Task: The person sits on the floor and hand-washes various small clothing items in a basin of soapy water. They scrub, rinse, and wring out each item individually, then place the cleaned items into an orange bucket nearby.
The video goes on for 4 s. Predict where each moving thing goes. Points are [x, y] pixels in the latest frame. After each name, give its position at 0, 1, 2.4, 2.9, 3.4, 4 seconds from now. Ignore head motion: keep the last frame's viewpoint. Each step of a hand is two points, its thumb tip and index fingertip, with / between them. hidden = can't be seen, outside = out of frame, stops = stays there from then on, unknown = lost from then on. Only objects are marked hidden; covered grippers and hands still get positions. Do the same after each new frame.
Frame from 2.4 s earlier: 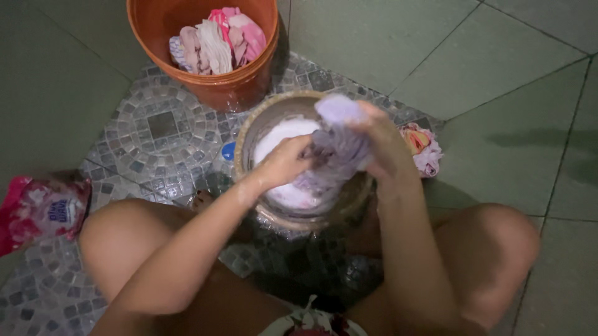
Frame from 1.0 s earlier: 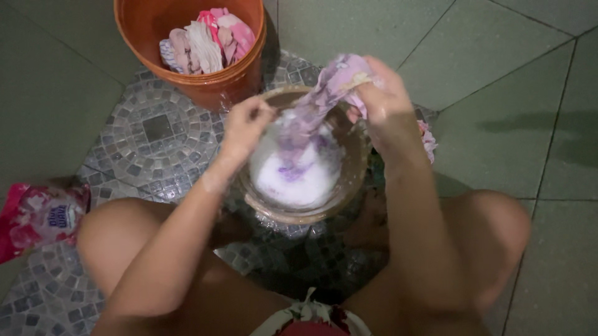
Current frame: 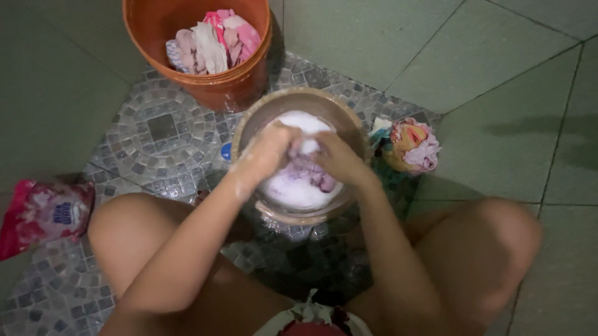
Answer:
pale pink patterned garment: [305, 162] [298, 185] [286, 167] [294, 159] [278, 143] [278, 140]
left hand: [289, 149]/[293, 148] [296, 164]/[301, 169] [273, 140]/[287, 136] [291, 144]/[298, 140] [272, 135]/[274, 111] [251, 129]/[262, 123]
right hand: [312, 161]/[307, 136] [328, 182]/[316, 167] [275, 176]/[282, 152] [279, 156]/[287, 147] [340, 148]/[338, 138] [294, 170]/[297, 151]

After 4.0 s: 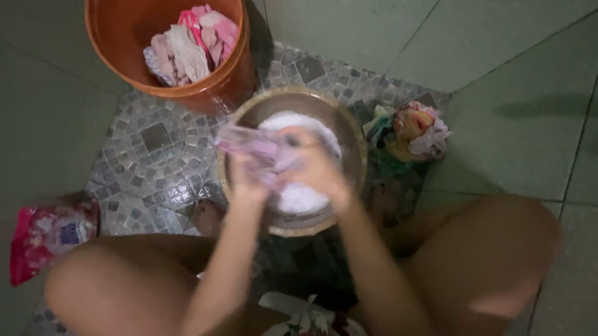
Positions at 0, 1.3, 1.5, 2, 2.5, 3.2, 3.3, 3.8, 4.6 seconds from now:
pale pink patterned garment: [262, 152] [282, 174] [291, 170] [283, 172] [300, 172] [266, 150] [267, 150] [299, 166] [264, 155]
left hand: [231, 143]/[245, 134] [292, 190]/[287, 187] [293, 164]/[291, 163] [260, 144]/[279, 143] [293, 159]/[302, 161] [215, 148]/[258, 133] [219, 137]/[251, 132] [289, 148]/[297, 141] [253, 136]/[273, 134]
right hand: [281, 184]/[281, 163] [304, 180]/[305, 168] [306, 179]/[306, 156] [256, 191]/[264, 159] [281, 145]/[290, 150] [297, 180]/[303, 149] [287, 180]/[293, 154] [272, 160]/[277, 165] [265, 174]/[282, 150]

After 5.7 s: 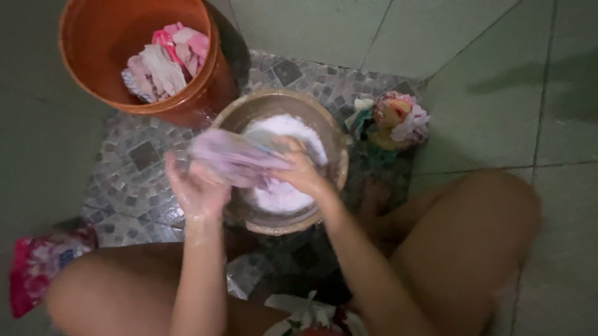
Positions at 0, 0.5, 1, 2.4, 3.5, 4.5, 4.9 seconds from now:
pale pink patterned garment: [239, 159] [283, 163] [273, 174] [279, 158] [254, 152] [275, 155] [275, 159]
left hand: [203, 149]/[215, 148] [263, 157]/[276, 160] [262, 153]/[271, 160] [251, 139]/[270, 146] [220, 134]/[249, 137] [251, 150]/[269, 148] [256, 154]/[262, 146]
right hand: [264, 178]/[265, 148] [245, 158]/[256, 143] [280, 176]/[284, 146] [292, 170]/[293, 133] [269, 140]/[274, 121] [248, 155]/[255, 156] [302, 141]/[298, 124]

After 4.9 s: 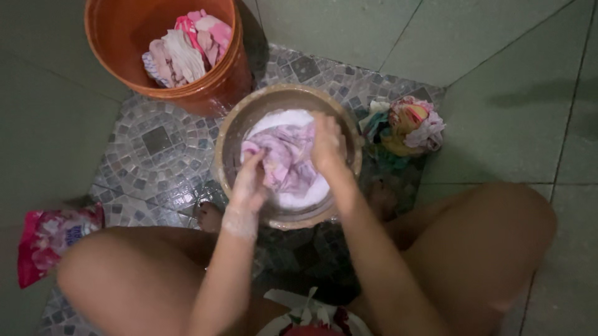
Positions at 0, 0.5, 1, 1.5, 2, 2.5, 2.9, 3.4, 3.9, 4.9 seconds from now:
pale pink patterned garment: [283, 157] [270, 170] [270, 168] [289, 152] [280, 168] [275, 171] [266, 166] [276, 143] [286, 164] [230, 157]
left hand: [266, 151]/[271, 144] [236, 144]/[258, 136] [258, 150]/[267, 145] [277, 153]/[283, 148] [268, 156]/[275, 141] [265, 154]/[272, 148] [235, 133]/[259, 128] [249, 137]/[254, 142] [286, 197]/[284, 198] [215, 115]/[274, 113]
right hand: [311, 141]/[307, 123] [229, 184]/[233, 169] [276, 150]/[280, 149] [284, 170]/[297, 131] [236, 182]/[241, 169] [293, 175]/[291, 145] [245, 179]/[244, 167] [303, 131]/[305, 125] [303, 187]/[298, 171] [273, 121]/[249, 99]

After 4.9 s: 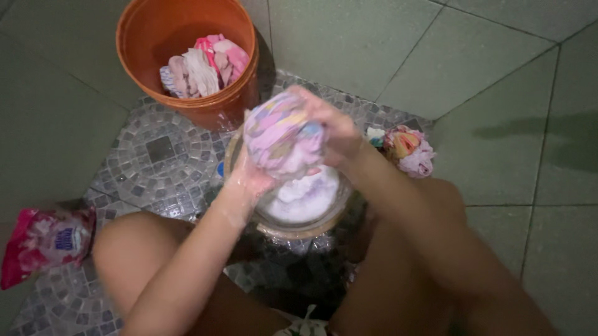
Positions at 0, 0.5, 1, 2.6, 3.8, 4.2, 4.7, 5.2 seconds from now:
pale pink patterned garment: [284, 135] [286, 116] [282, 110] hidden [235, 63] stops
purple garment: hidden hidden hidden hidden [306, 137] [294, 143] [302, 165] [310, 168]
left hand: [245, 112]/[295, 117] [306, 144]/[306, 132] [306, 140]/[296, 118] [300, 187]/[292, 165] [286, 162]/[283, 142] [279, 132]/[276, 126] [286, 168]/[275, 141] [296, 166]/[293, 170]
right hand: [306, 118]/[284, 98] [266, 101]/[273, 80] [272, 95]/[281, 84] unknown

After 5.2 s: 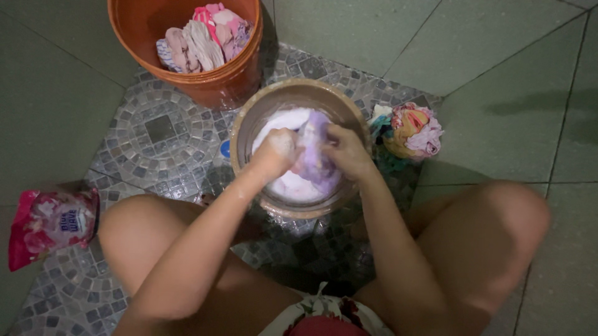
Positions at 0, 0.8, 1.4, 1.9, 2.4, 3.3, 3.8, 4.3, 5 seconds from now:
purple garment: [316, 151] [322, 148] [312, 153] [311, 151] [297, 148] [251, 127] [279, 154] [282, 167] [274, 163]
left hand: [302, 149]/[299, 153] [302, 161]/[299, 162] [282, 148]/[280, 149] [273, 145]/[273, 145] [292, 134]/[307, 132] [211, 97]/[235, 84] [271, 137]/[286, 131] [277, 145]/[293, 141] [276, 135]/[288, 128]
right hand: [321, 148]/[316, 131] [330, 151]/[331, 128] [318, 162]/[319, 138] [346, 146]/[344, 138] [277, 125]/[273, 116] [282, 140]/[286, 122] [270, 139]/[277, 138] [302, 155]/[302, 129] [274, 133]/[277, 138]

